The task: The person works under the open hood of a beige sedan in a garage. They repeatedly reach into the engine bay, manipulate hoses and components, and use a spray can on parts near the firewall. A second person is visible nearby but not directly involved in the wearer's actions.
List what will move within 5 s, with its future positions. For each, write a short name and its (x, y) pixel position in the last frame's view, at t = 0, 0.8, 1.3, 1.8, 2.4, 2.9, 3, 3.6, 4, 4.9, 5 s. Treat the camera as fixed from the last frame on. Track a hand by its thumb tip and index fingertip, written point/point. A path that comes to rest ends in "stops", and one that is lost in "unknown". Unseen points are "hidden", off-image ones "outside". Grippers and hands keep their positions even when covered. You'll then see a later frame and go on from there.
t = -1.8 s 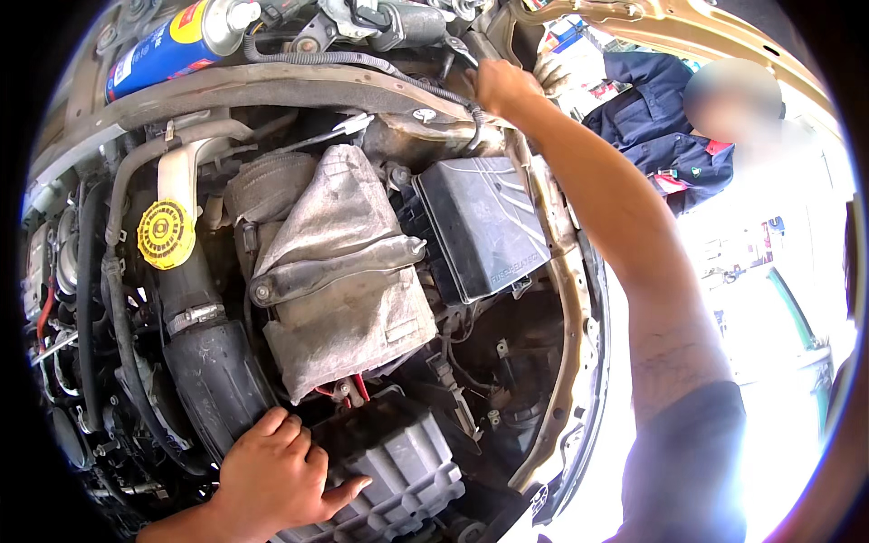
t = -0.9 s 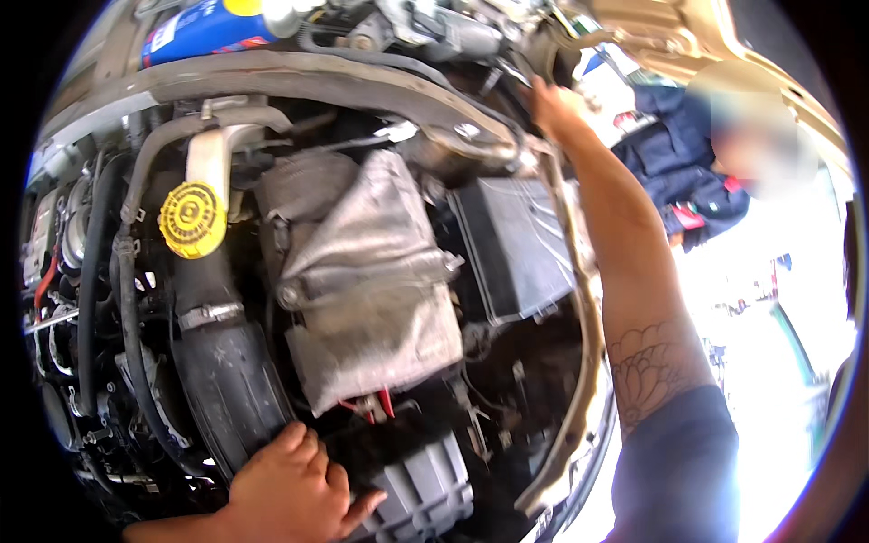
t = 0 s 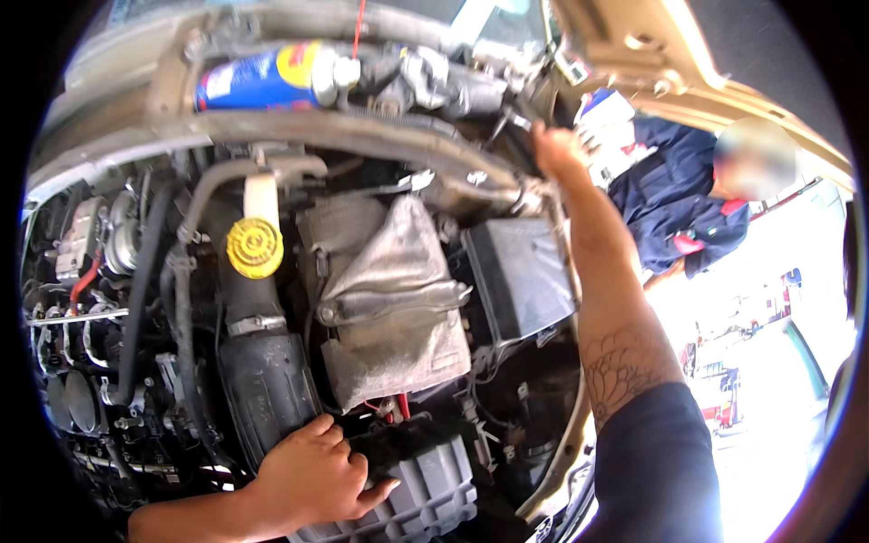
chrome ratchet wrench with extension: (523, 124) (539, 138) (525, 138) (526, 142) (539, 122) (533, 150) (524, 140) (522, 132) (517, 125) (521, 134) (531, 146)
left hand: (386, 487)/(331, 476) (382, 492)/(331, 475) (373, 471)/(329, 463) (383, 478)/(342, 474) (374, 476)/(334, 472) (379, 470)/(338, 471) (374, 468)/(339, 470) (377, 472)/(337, 474) (370, 457)/(341, 460) (369, 480)/(341, 484) (365, 474)/(338, 477)
right hand: (541, 138)/(545, 136) (543, 148)/(556, 141) (527, 150)/(542, 148) (526, 156)/(539, 163) (549, 138)/(555, 127) (533, 163)/(550, 169) (523, 156)/(541, 151) (519, 144)/(537, 154) (515, 142)/(533, 153) (518, 151)/(536, 158) (528, 157)/(547, 167)

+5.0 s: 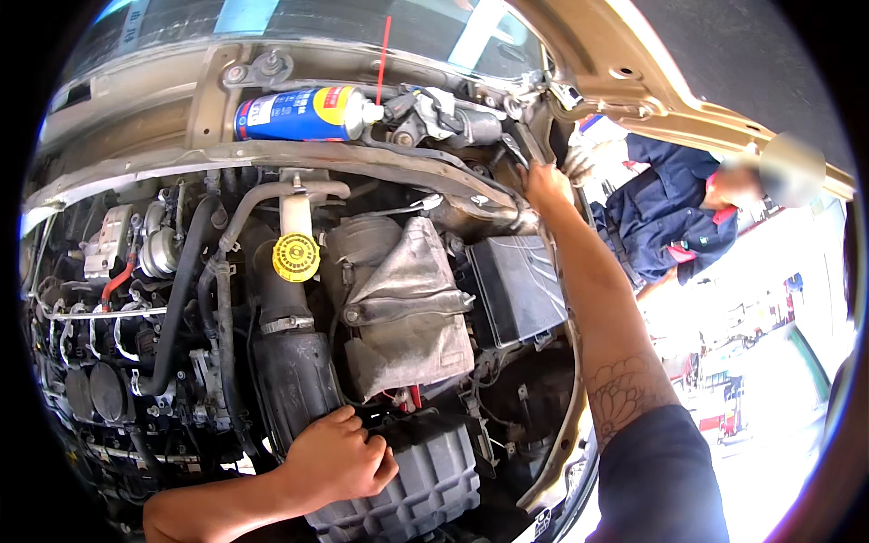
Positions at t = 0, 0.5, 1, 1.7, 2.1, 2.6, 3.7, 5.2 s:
chrome ratchet wrench with extension: (517, 153) (519, 147) (510, 143) (516, 143) (507, 152) (518, 141) (500, 140) (513, 143)
right hand: (515, 164)/(533, 172) (523, 158)/(531, 148) (507, 146)/(522, 161) (515, 151)/(531, 155) (501, 159)/(518, 173) (514, 152)/(525, 151) (498, 153)/(516, 160) (518, 158)/(530, 150)

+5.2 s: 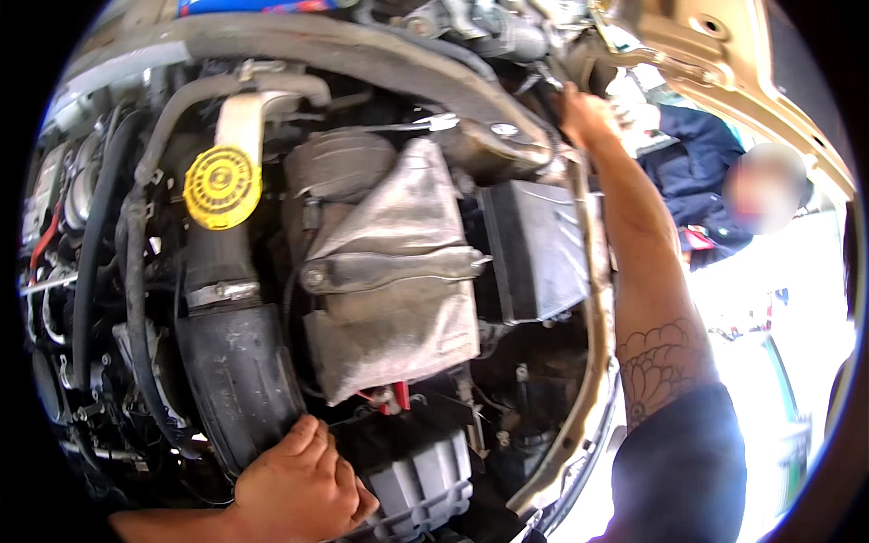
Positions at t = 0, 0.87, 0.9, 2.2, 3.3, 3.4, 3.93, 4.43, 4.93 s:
chrome ratchet wrench with extension: (554, 83) (559, 75) (575, 78) hidden hidden hidden (562, 71) (573, 57) (630, 72)
left hand: (347, 483)/(319, 464) (340, 485)/(317, 461) (338, 490)/(314, 466) (351, 477)/(330, 451) (340, 476)/(323, 438) (345, 484)/(325, 443) (410, 510)/(406, 481) (396, 511)/(396, 473) (387, 512)/(383, 478)
right hand: (558, 101)/(573, 96) (587, 106)/(590, 90) (589, 99)/(589, 82) (550, 100)/(561, 107) (553, 99)/(551, 103) (553, 104)/(548, 110) (568, 87)/(576, 84) (571, 80)/(572, 65) (632, 78)/(624, 70)

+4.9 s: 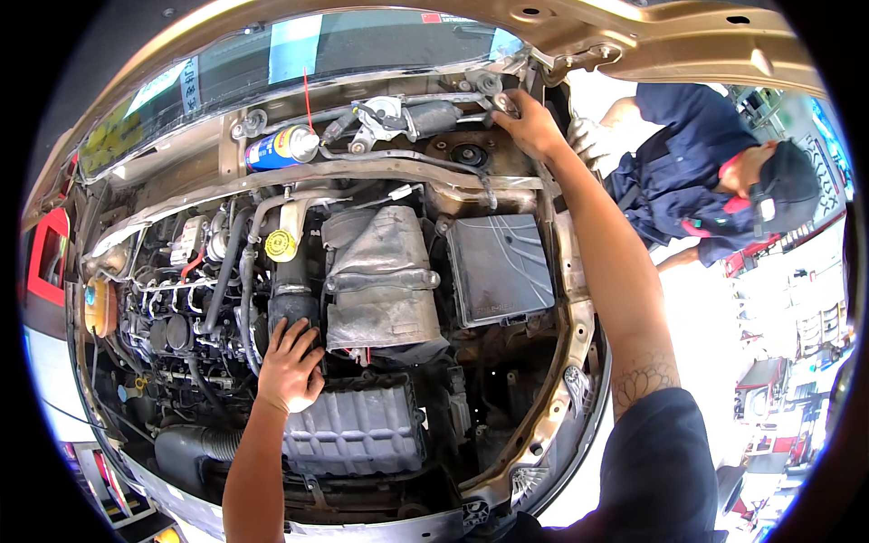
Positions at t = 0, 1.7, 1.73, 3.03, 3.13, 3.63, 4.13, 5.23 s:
chrome ratchet wrench with extension: (501, 105) (643, 210) (630, 196) (539, 129) (538, 129) (532, 129) (541, 126) (557, 133)
left hand: (314, 372)/(318, 354) (660, 249)/(649, 233) (649, 233)/(637, 216) (570, 157)/(561, 160) (568, 156)/(561, 160) (556, 153)/(545, 154) (577, 165)/(564, 162) (617, 217)/(595, 220)
right hand: (492, 113)/(506, 102) (642, 182)/(630, 187) (632, 166)/(622, 171) (531, 118)/(529, 122) (530, 118)/(529, 122) (521, 119)/(524, 124) (525, 117)/(526, 122) (583, 206)/(566, 192)

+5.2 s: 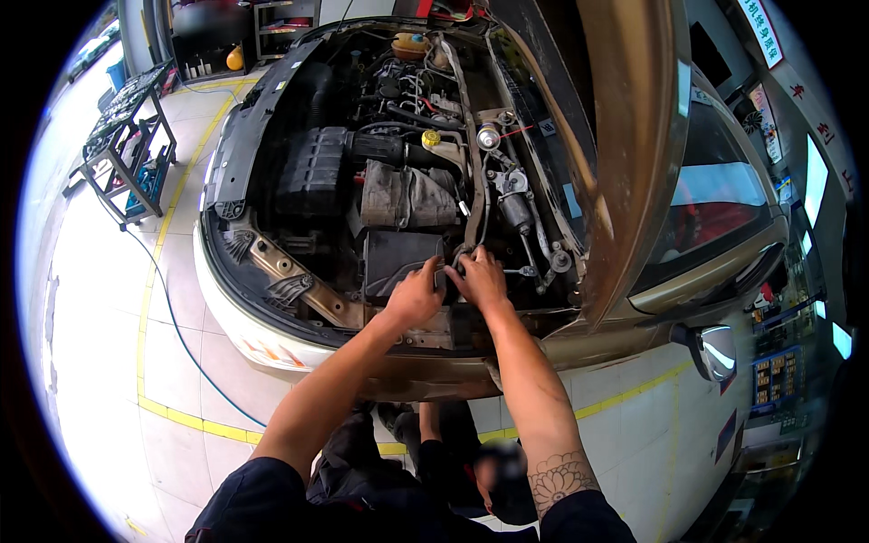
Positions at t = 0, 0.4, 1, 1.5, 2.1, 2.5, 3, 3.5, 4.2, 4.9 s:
left hand: (440, 287)/(436, 268) (422, 341)/(413, 330) (419, 338)/(415, 327) (419, 340)/(416, 329) (418, 340)/(414, 328) (415, 332)/(411, 320) (416, 337)/(413, 326) (419, 331)/(414, 318) (412, 326)/(407, 313) (411, 331)/(406, 318)
right hand: (451, 274)/(463, 263) (458, 266)/(463, 265) (466, 286)/(468, 285) (463, 261)/(473, 246) (465, 283)/(472, 285) (465, 270)/(473, 263) (463, 265)/(468, 270) (468, 254)/(474, 256) (462, 280)/(470, 280) (458, 282)/(464, 284)

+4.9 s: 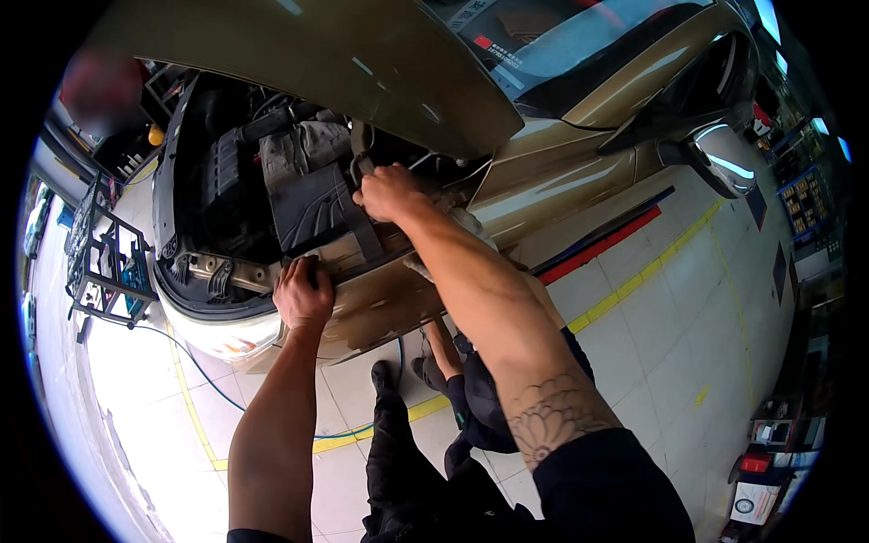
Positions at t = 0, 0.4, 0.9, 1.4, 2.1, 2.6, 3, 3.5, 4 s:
left hand: (317, 264)/(312, 253) (319, 273)/(313, 259) (315, 283)/(304, 270) (343, 290)/(326, 274) (328, 262)/(319, 251) (323, 268)/(316, 258) (319, 268)/(314, 256) (320, 266)/(314, 253) (325, 271)/(322, 259)
right hand: (355, 192)/(370, 192) (341, 144)/(359, 144) (353, 207)/(369, 210) (373, 175)/(392, 182) (344, 160)/(364, 164) (339, 182)/(360, 184) (334, 172)/(359, 191) (330, 173)/(352, 169) (340, 171)/(358, 172)

